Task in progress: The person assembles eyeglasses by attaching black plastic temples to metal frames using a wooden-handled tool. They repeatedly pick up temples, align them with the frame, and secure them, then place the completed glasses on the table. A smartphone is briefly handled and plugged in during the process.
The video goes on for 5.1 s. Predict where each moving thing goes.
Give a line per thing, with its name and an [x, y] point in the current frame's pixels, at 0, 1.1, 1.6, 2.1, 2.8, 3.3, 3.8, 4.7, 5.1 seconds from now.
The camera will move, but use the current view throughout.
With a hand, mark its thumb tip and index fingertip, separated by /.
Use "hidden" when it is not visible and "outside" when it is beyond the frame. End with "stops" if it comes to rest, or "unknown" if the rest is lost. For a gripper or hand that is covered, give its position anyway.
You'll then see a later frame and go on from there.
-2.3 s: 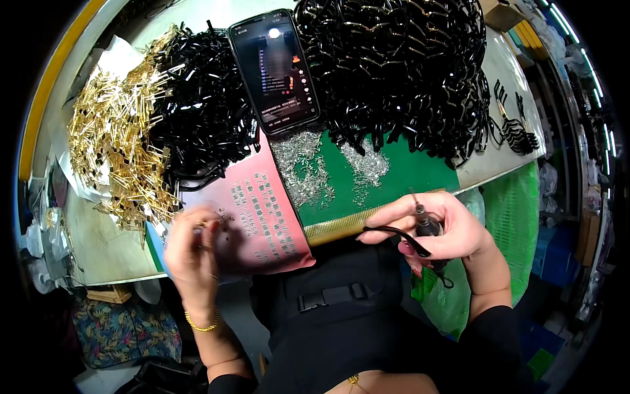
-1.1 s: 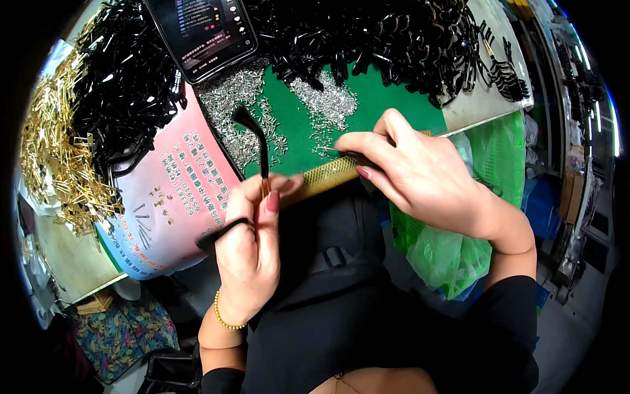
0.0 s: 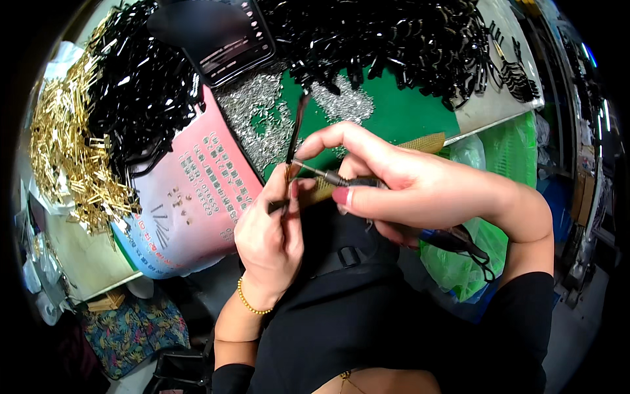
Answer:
corded electric screwdriver: [394, 202] [579, 141] [286, 200] [370, 159] [357, 168] [320, 181] [311, 179] [307, 183] [396, 155]
black eyeglass frame front: hidden hidden [258, 213] [235, 199] [259, 247] [261, 252] stops
black eyeglass temple: [296, 130] [110, 209] [151, 179] [197, 152] [165, 159] [176, 185] [195, 160] [189, 148] [190, 137]
black eyeglass temple: [278, 205] [137, 265] [231, 290] [198, 249] [174, 184] [187, 183] [193, 178] [201, 171] [204, 166]
gold metal temple piece: [289, 171] [147, 215] [178, 203] [209, 192] [220, 178] [227, 180] [226, 176] [229, 172] [234, 168]
left hand: [287, 195]/[287, 168] [157, 224]/[157, 192] [227, 239]/[235, 222] [215, 201]/[220, 191] [202, 173]/[205, 166] [226, 186]/[231, 180] [227, 185]/[230, 180] [227, 181]/[231, 178] [235, 182]/[233, 170]
right hand: [349, 197]/[321, 163] [561, 113]/[563, 105] [303, 208]/[275, 181] [356, 175]/[319, 154] [356, 186]/[290, 166] [333, 194]/[268, 192] [319, 191]/[265, 190] [317, 189]/[260, 188] [292, 195]/[261, 163]

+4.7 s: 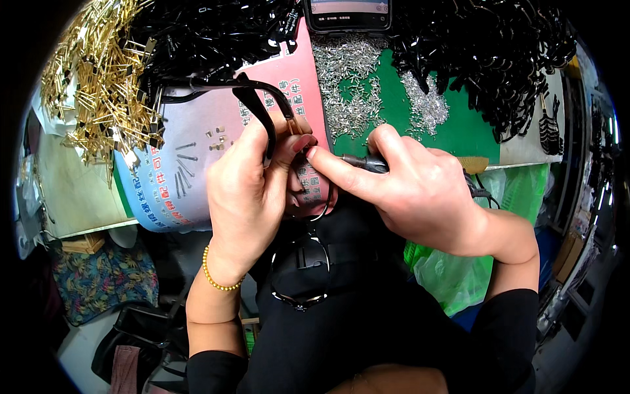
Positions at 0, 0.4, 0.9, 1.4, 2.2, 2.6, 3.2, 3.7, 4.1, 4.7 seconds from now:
corded electric screwdriver: [374, 164] [469, 166] [428, 156] [422, 152] [479, 197] [480, 196] [480, 189] [459, 173] [466, 170] [487, 106]
black eyeglass frame front: [307, 227] [309, 227] [286, 138] [286, 138] [281, 101] [283, 98] [283, 98] [283, 102] [285, 98] [66, 190]
black eyeglass temple: [251, 85] [257, 73] [217, 4] [217, 4] outside outside outside [164, 4] [95, 85] [66, 152]
black eyeglass temple: [261, 114] [265, 110] [119, 102] [173, 206] [236, 247] [266, 210] [242, 226] [246, 262] [272, 236] [66, 225]
gold metal temple piece: [293, 126] [300, 124] [267, 39] [267, 39] [253, 8] [250, 10] [254, 9] [252, 12] hidden hidden
left hand: [290, 136]/[294, 133] [297, 140]/[300, 125] [158, 110]/[163, 72] [218, 190]/[215, 186] [284, 200]/[275, 200] [276, 192]/[279, 186] [283, 191]/[280, 184] [278, 192]/[280, 195] [290, 189]/[284, 184] [73, 185]/[65, 189]
right hand: [377, 174]/[323, 155] [352, 173]/[336, 129] [427, 170]/[392, 137] [424, 168]/[386, 125] [376, 200]/[320, 175] [373, 200]/[318, 177] [373, 197]/[318, 174] [352, 188]/[318, 172] [354, 182]/[336, 148] [479, 109]/[488, 96]

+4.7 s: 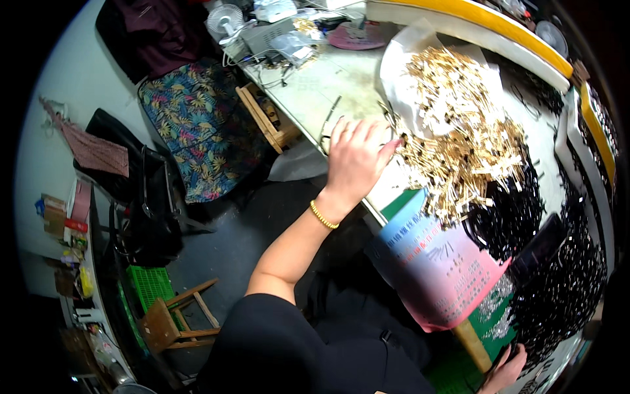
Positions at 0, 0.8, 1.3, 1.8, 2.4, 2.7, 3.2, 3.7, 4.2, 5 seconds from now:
corded electric screwdriver: [512, 353] hidden hidden hidden hidden hidden hidden [506, 365] stops
white charging cable: [236, 61] [236, 61] [236, 61] [236, 61] [171, 12] [143, 87] [266, 215] [317, 220] [351, 289] [428, 347]
black eyeglass frame front: [379, 133] [356, 153] stops
left hand: [385, 142]/[375, 130] [281, 102]/[288, 105] [219, 76]/[229, 82] [194, 50]/[206, 52] [150, 25]/[173, 13] [79, 143]/[95, 141] [299, 298]/[303, 292] [347, 285]/[355, 275] [349, 260]/[355, 253] [343, 191]/[342, 195]
right hand: [508, 350]/[518, 346] [378, 222]/[380, 214] [373, 222]/[377, 216] [365, 220]/[372, 216] [365, 209]/[370, 204] [361, 204]/[368, 200] [285, 334]/[270, 316] [317, 329]/[323, 322] [386, 357]/[389, 355] [479, 387]/[474, 382]

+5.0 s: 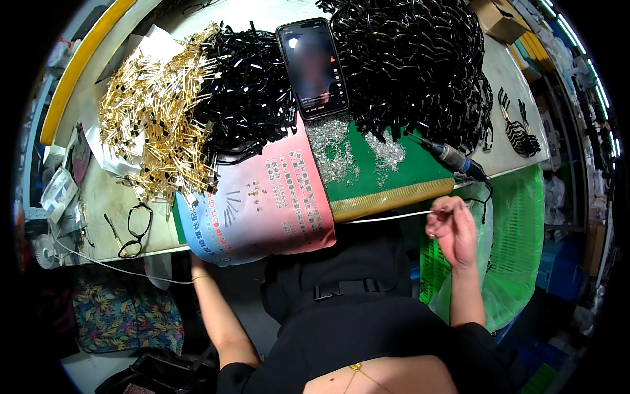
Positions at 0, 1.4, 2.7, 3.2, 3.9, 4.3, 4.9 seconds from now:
corded electric screwdriver: [455, 159] [455, 159] [455, 159] [455, 159] [455, 159] [455, 159] [432, 158]
white charging cable: [389, 218] [344, 181] [344, 170] [345, 167] [346, 164] [336, 157] [336, 157]
left hand: [201, 227]/[206, 228] [279, 28]/[289, 43] [267, 30]/[279, 43] [264, 30]/[279, 42] [269, 27]/[284, 41] [275, 25]/[287, 40] [240, 29]/[249, 27]
right hand: [459, 204]/[447, 208] [338, 135]/[340, 142] [338, 132]/[340, 135] [338, 131]/[341, 133] [340, 125]/[340, 132] [344, 159]/[347, 146] [421, 158]/[424, 144]

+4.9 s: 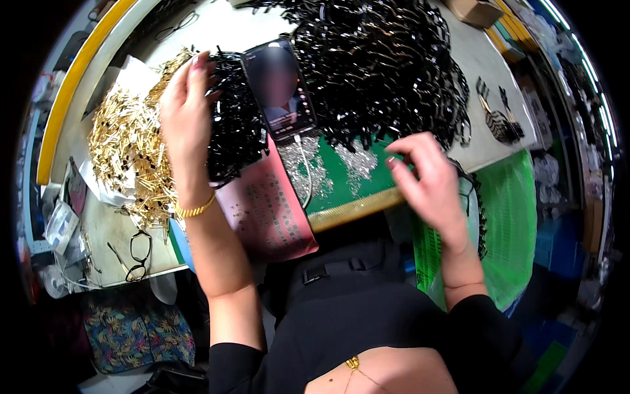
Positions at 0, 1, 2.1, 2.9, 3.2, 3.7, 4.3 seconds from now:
corded electric screwdriver: [406, 162] [360, 116] [422, 175] stops
left hand: [202, 64]/[211, 57] [336, 204]/[336, 200] [168, 196]/[144, 196] [199, 194]/[180, 175] [120, 234]/[113, 233] [125, 219]/[122, 213] [114, 217]/[105, 217]
right hand: [391, 166]/[393, 152] [365, 122]/[378, 126] [399, 172]/[397, 163] [399, 173]/[398, 165] [404, 172]/[404, 164] stops

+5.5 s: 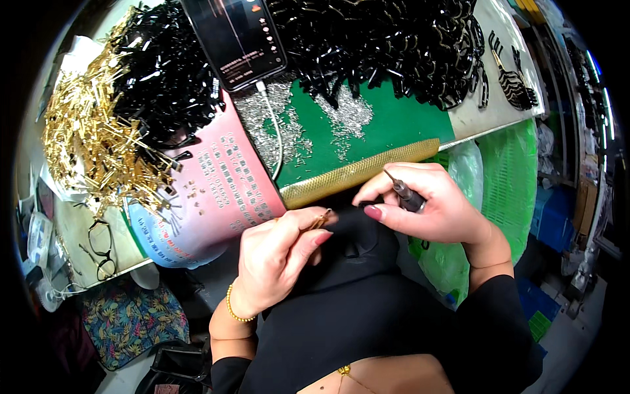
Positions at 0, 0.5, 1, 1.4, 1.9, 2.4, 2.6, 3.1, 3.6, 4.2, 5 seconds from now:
corded electric screwdriver: [411, 200] [390, 209] [380, 158] hidden hidden hidden hidden [382, 189] [281, 154] [180, 106] [186, 104]
black eyeglass temple: [366, 204] [356, 214] [261, 170] [279, 147] [300, 108] [302, 131] [301, 118] [318, 121] [180, 141] [136, 117] [135, 163]
gold metal temple piece: [321, 220] [330, 221] [264, 208] [281, 190] [296, 159] [299, 180] [293, 169] [303, 165] [194, 187] [120, 161] hidden
left hand: [316, 226]/[323, 207] [317, 230]/[323, 222] [273, 217]/[279, 211] [282, 194]/[289, 191] [300, 169]/[308, 163] [302, 184]/[311, 182] [296, 180]/[304, 169] [304, 180]/[303, 159] [215, 195]/[197, 166] [129, 139]/[125, 137] [142, 164]/[160, 161]
right hand: [373, 213]/[360, 196] [363, 223]/[358, 208] [390, 173]/[380, 147] [386, 173]/[353, 156] [389, 167]/[358, 148] [384, 164]/[353, 148] [381, 168]/[351, 144] [355, 187]/[327, 155] [276, 166]/[267, 139] [208, 115]/[206, 105] [211, 118]/[215, 105]

